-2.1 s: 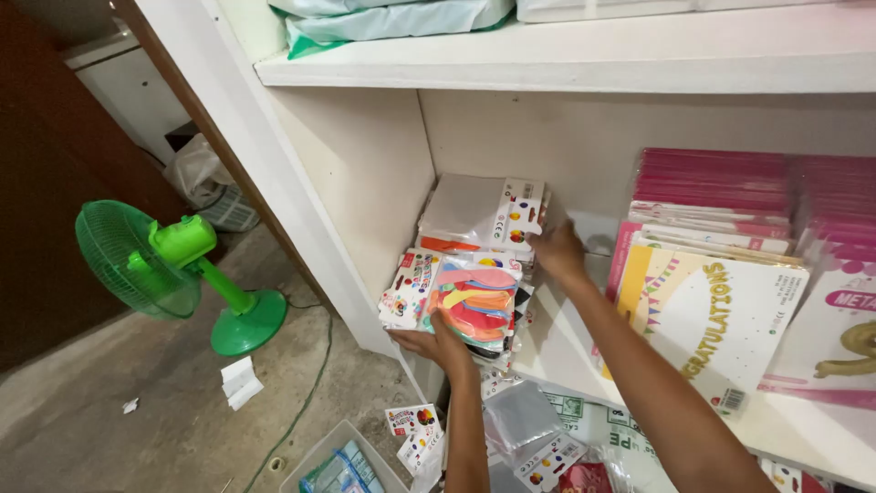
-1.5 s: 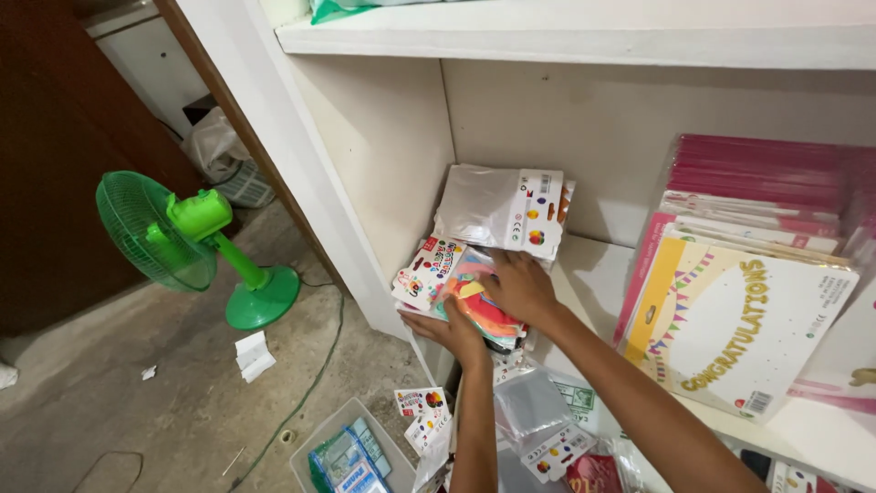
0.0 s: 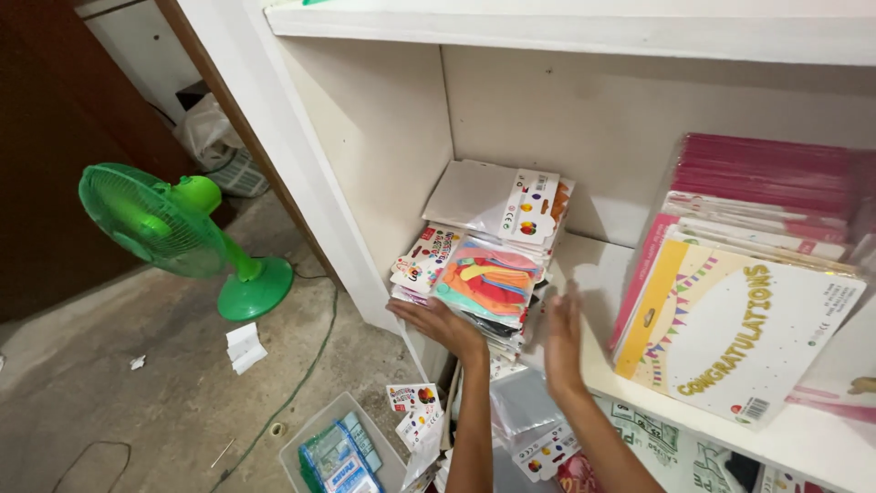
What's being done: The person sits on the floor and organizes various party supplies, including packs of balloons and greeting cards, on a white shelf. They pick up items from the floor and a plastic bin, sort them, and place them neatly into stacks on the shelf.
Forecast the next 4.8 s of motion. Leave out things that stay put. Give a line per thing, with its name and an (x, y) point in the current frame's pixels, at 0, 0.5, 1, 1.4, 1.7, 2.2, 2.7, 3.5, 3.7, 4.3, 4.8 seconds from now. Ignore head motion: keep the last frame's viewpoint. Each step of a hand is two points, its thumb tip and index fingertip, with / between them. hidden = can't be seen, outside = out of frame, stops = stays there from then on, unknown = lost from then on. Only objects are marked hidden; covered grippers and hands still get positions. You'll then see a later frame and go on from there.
multicolored balloon packs: (469, 278) (473, 277) (459, 284) (459, 292) (442, 288) (468, 286) (469, 294) stops
silver-backed orange balloon packs: (498, 203) (498, 203) (498, 203) (487, 222) (488, 229) (498, 209) (491, 232) (495, 240) stops
left hand: (429, 299)/(391, 301) (435, 298)/(395, 297) (436, 293)/(396, 297) (436, 292)/(394, 295) (438, 293)/(394, 294) (444, 295)/(395, 296) (447, 298)/(397, 296) outside outside (434, 439)/(430, 452) (465, 441)/(461, 432)
right hand: (554, 301)/(570, 281) (551, 285)/(557, 263) (489, 277)/(491, 276) (485, 272)/(476, 260) (467, 281)/(453, 277) (494, 268)/(477, 237) (498, 252)/(476, 234) (635, 410)/(621, 398) (623, 423)/(613, 411) (603, 442)/(592, 430) (567, 449)/(555, 435)

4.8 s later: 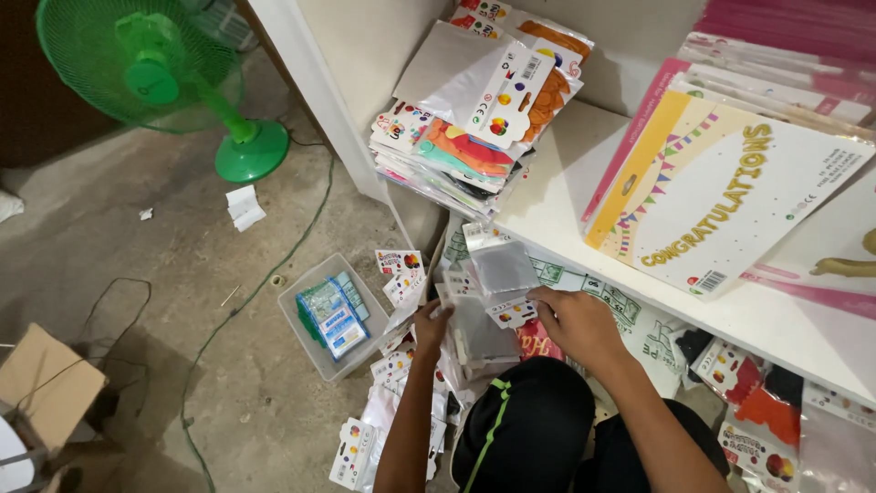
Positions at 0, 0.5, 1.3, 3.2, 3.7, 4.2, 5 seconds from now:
bright red-orange balloon packs: (478, 326) (474, 338) (614, 356) (532, 442) outside (392, 333) (436, 161)
left hand: (449, 308)/(447, 300) (460, 329)/(442, 315) (567, 356)/(541, 313) (483, 443)/(499, 422) (487, 454)/(504, 435) (400, 357)/(389, 319) (439, 185)/(441, 168)
right hand: (540, 310)/(531, 298) (533, 314)/(527, 306) (678, 355)/(674, 302) (579, 379)/(545, 359) unknown

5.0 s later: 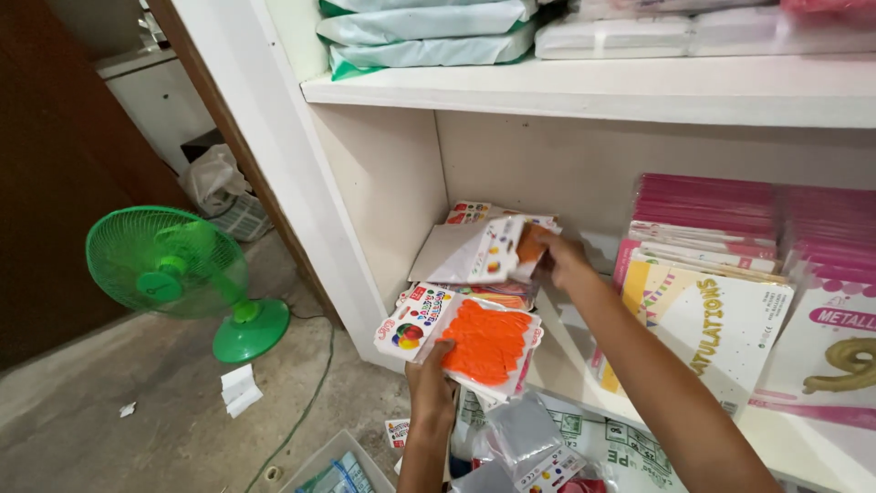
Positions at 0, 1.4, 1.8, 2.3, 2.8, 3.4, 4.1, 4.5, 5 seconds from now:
silver-backed orange balloon packs: (479, 252) (488, 236) (487, 242) (484, 241) (485, 229) (489, 230) (502, 251) stops
bright red-orange balloon packs: (460, 336) (460, 300) (462, 302) (465, 299) (460, 296) (456, 296) (467, 302) stops
left hand: (450, 343)/(449, 328) (439, 305)/(394, 309) (469, 317)/(425, 300) (486, 327)/(445, 299) (499, 331)/(465, 302) (500, 329)/(461, 299) (459, 327)/(419, 314) (447, 327)/(409, 326) outside
right hand: (537, 236)/(540, 236) (503, 274)/(490, 254) (527, 244)/(554, 217) (541, 226)/(550, 219) (482, 266)/(476, 239) (455, 258)/(458, 229) (588, 348)/(586, 316) (623, 386)/(609, 372) (628, 407)/(614, 398)

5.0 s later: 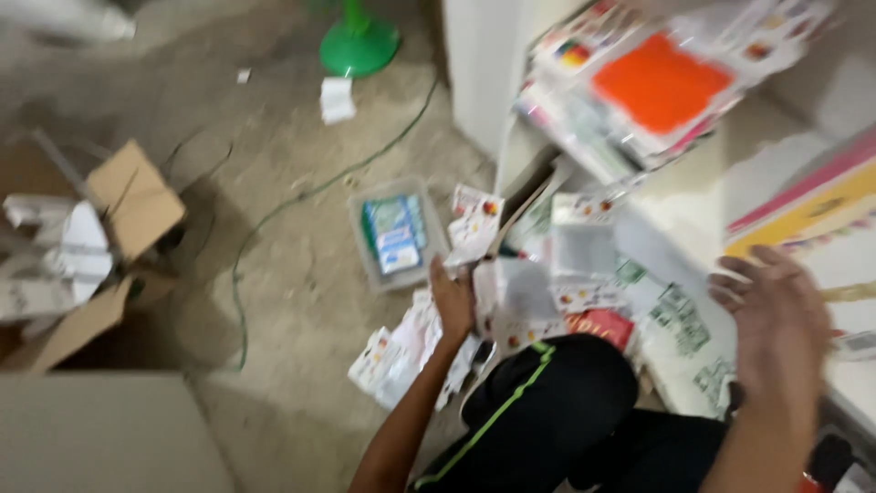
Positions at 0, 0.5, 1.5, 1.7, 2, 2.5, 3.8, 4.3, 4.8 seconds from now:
amber orange balloon packs: (517, 299) (517, 299) (518, 261) (506, 253) (509, 289) (615, 358) (639, 456) (626, 432) (636, 336)
left hand: (464, 269)/(436, 257) (483, 310)/(473, 301) (495, 261)/(496, 259) (474, 258)/(475, 244) (485, 296)/(473, 269) (602, 390)/(630, 377) (576, 419)/(607, 387) unknown
right hand: (769, 269)/(751, 254) (773, 273)/(749, 255) (757, 261)/(739, 242) (635, 269)/(642, 230) (519, 300)/(548, 240) (702, 388)/(684, 345) (683, 480)/(678, 431) (682, 469)/(676, 430) (662, 398)/(662, 360)

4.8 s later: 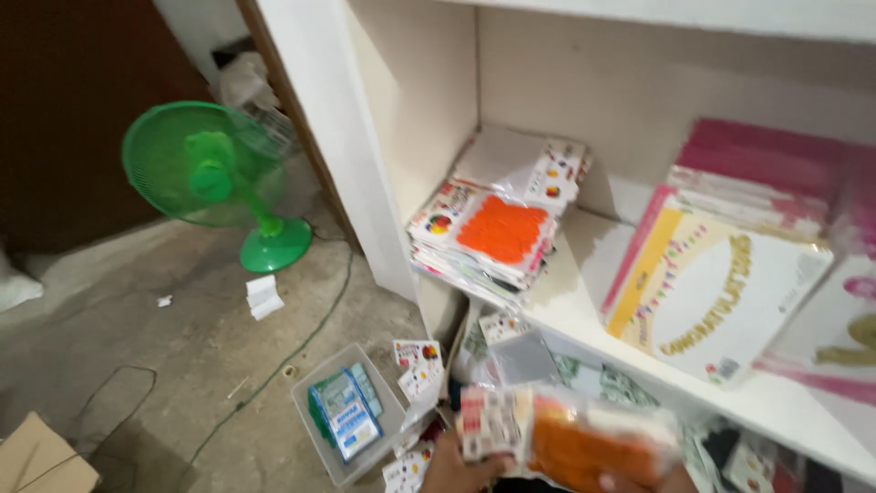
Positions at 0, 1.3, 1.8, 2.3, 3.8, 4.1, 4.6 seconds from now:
silver-backed orange balloon packs: (521, 166) (513, 177) (515, 185) (510, 175) (508, 202) stops
amber orange balloon packs: (564, 435) (473, 238) (477, 246) (480, 236) (476, 229) (473, 242) (473, 242)
left hand: (505, 476)/(502, 441) (490, 269)/(472, 227) (486, 295)/(485, 234) (488, 296)/(486, 235) (450, 251)/(405, 249) (451, 261)/(413, 252) (458, 283)/(422, 272)
right hand: (607, 488)/(594, 450) (507, 235)/(511, 233) (512, 241)/(516, 246) (523, 226)/(507, 210) (528, 276)/(554, 246) (592, 301)/(609, 278) (600, 300)/(593, 276)

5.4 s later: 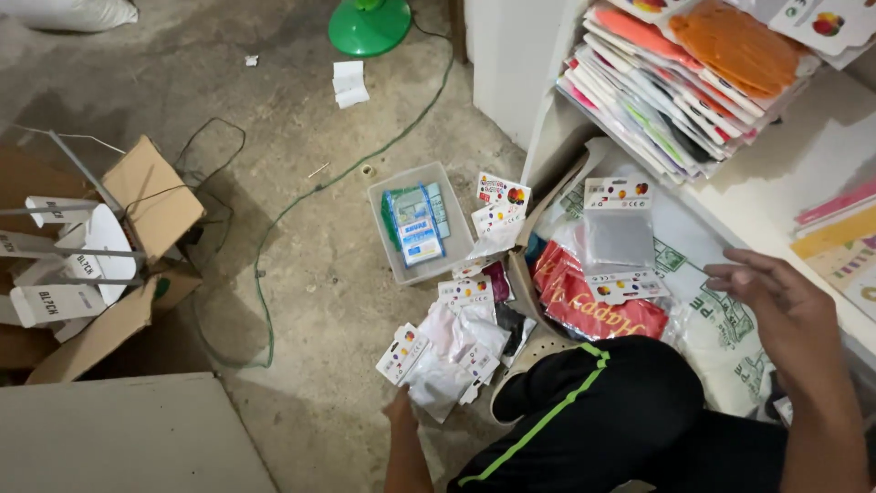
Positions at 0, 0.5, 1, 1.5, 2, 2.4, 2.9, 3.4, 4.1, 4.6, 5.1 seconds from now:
red Happy sash packs: (597, 304) (597, 304) (597, 304) (592, 327) (569, 299) (645, 278) (612, 259) (615, 306) (585, 322) (617, 304) (619, 324)
left hand: (415, 381)/(399, 389) (448, 385)/(415, 385) (555, 297)/(529, 264) (560, 317)/(549, 307) (522, 287)/(520, 266) (569, 250)/(571, 231) (545, 232)/(556, 222) (559, 297)/(551, 299) (568, 308)/(536, 284) (572, 303)/(564, 314) (566, 323)/(566, 298)
right hand: (735, 275)/(725, 255) (720, 297)/(713, 277) (672, 310)/(671, 277) (688, 282)/(692, 248) (689, 300)/(692, 264) (667, 284)/(711, 224) (673, 243)/(614, 248) (655, 314)/(671, 299) (604, 344)/(624, 360) (644, 319)/(672, 308) (655, 356)/(681, 323)

